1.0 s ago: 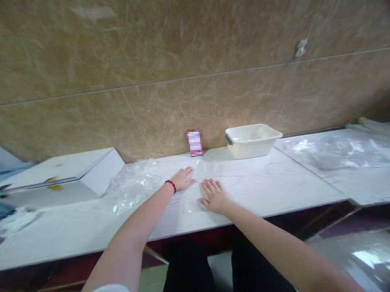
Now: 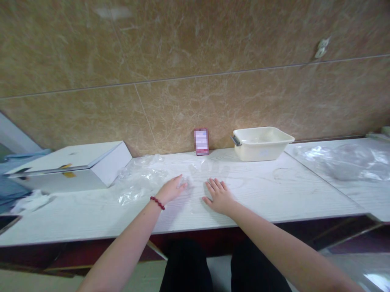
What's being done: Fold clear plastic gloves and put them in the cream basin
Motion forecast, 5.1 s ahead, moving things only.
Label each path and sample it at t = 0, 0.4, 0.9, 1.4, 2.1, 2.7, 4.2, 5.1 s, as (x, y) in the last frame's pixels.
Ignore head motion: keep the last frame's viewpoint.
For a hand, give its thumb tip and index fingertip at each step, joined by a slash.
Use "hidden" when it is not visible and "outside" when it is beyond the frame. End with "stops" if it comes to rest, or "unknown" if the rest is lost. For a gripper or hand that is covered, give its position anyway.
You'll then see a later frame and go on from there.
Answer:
left hand: (186, 185)/(183, 175) (184, 178)/(180, 178) (180, 175)/(182, 177) (187, 171)/(186, 167) (195, 173)/(192, 168) (192, 187)/(191, 182) unknown
right hand: (203, 198)/(207, 183) (204, 184)/(206, 178) (202, 176)/(201, 178) (197, 177)/(195, 174) (196, 177)/(193, 170) (200, 179)/(196, 181) (200, 180)/(198, 179) (205, 183)/(202, 179)

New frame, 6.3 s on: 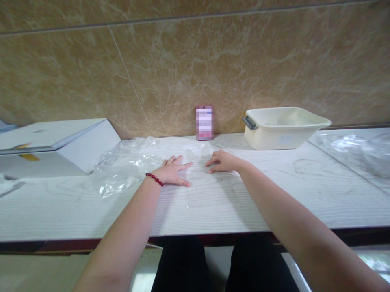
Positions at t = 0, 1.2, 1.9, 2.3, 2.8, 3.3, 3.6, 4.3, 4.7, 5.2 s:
clear plastic glove: (204, 174) (219, 168) stops
left hand: (188, 187)/(191, 164) (219, 175)/(219, 163) (217, 151)/(217, 146) (218, 158)/(218, 155) (211, 160)/(215, 155) (208, 159)/(212, 154) (208, 159)/(213, 155) (216, 154)/(216, 150) (213, 155)/(215, 153) (209, 158)/(212, 155)
right hand: (210, 173)/(206, 166) (232, 150)/(230, 150) (222, 155)/(221, 146) (224, 156)/(219, 150) (232, 164)/(226, 161) (230, 161)/(225, 159) (229, 161)/(223, 157) (227, 165)/(225, 157) (228, 161)/(224, 159) (227, 164)/(225, 165)

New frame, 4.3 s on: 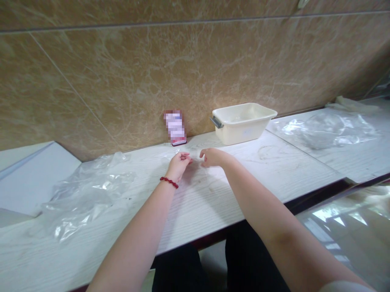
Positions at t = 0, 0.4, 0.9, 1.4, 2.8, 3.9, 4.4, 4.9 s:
clear plastic glove: (196, 171) (196, 171) (195, 171) (196, 171) (197, 172) (188, 177) (184, 200) (177, 233)
left hand: (191, 158)/(190, 154) (188, 159)/(189, 157) (185, 163)/(188, 159) (185, 162)/(186, 157) (193, 172)/(194, 170) (174, 214)/(178, 215) (165, 238)/(174, 230) outside/(166, 259)
right hand: (203, 166)/(200, 158) (203, 162)/(200, 161) (202, 165)/(201, 166) (205, 168)/(199, 162) (205, 167)/(199, 161) (210, 168)/(205, 166) (219, 229)/(206, 202) (215, 248)/(194, 245)

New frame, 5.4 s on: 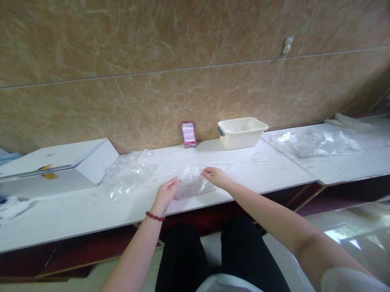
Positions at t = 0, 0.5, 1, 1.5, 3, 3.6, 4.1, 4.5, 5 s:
left hand: (179, 182)/(181, 180) (180, 174)/(178, 169) (180, 176)/(178, 169) (178, 181)/(174, 175) (193, 189)/(187, 181) (181, 189)/(176, 184) (178, 187)/(176, 183) (174, 182)/(172, 179) (178, 177)/(174, 172)
right hand: (203, 174)/(201, 176) (201, 171)/(202, 171) (202, 173)/(203, 167) (200, 173)/(201, 166) (209, 181)/(209, 175) (207, 180)/(206, 176) (207, 180)/(205, 178) (207, 174)/(208, 172) (203, 166)/(202, 164)

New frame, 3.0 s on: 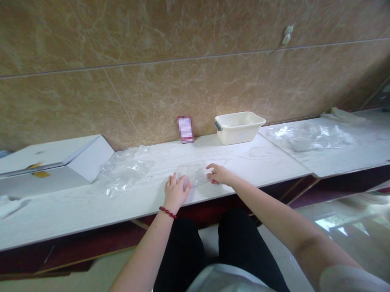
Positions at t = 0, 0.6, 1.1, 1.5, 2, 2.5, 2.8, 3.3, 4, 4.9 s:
clear plastic glove: (193, 176) (189, 176) (188, 174) (188, 174) (187, 174) (184, 175) (185, 176) (185, 175) (181, 175) (190, 171)
left hand: (190, 184)/(184, 177) (178, 185)/(173, 180) (176, 183)/(173, 179) (171, 178)/(169, 175) (175, 173)/(171, 168) (177, 182)/(176, 184) (180, 182)/(179, 182) (178, 184)/(175, 181) unknown
right hand: (206, 176)/(206, 170) (204, 176)/(203, 171) (204, 176)/(202, 173) (204, 170)/(205, 167) (200, 161)/(199, 160) (186, 171)/(182, 169) (189, 171)/(185, 168) (195, 174)/(192, 169) (180, 176)/(179, 169) (181, 183)/(179, 171)

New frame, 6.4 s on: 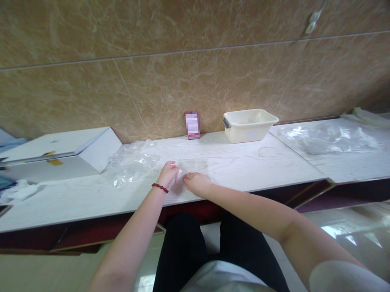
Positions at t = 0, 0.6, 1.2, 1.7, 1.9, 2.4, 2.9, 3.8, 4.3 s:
clear plastic glove: (191, 171) (192, 172) (188, 170) (191, 160) (192, 149) (194, 153) (193, 155) (194, 150) (192, 152)
left hand: (179, 169)/(176, 162) (180, 186)/(184, 179) (178, 168)/(179, 165) (167, 155)/(180, 159) (181, 153)/(185, 151) (187, 151)/(187, 150) (185, 151)/(184, 150) (185, 150)/(182, 143) (184, 151)/(181, 144)
right hand: (185, 185)/(185, 183) (187, 184)/(186, 183) (190, 174)/(185, 172) (196, 156)/(187, 155) (198, 147)/(193, 145) (201, 150)/(196, 146) (200, 151)/(196, 149) (202, 148)/(200, 146) (201, 153)/(197, 152)

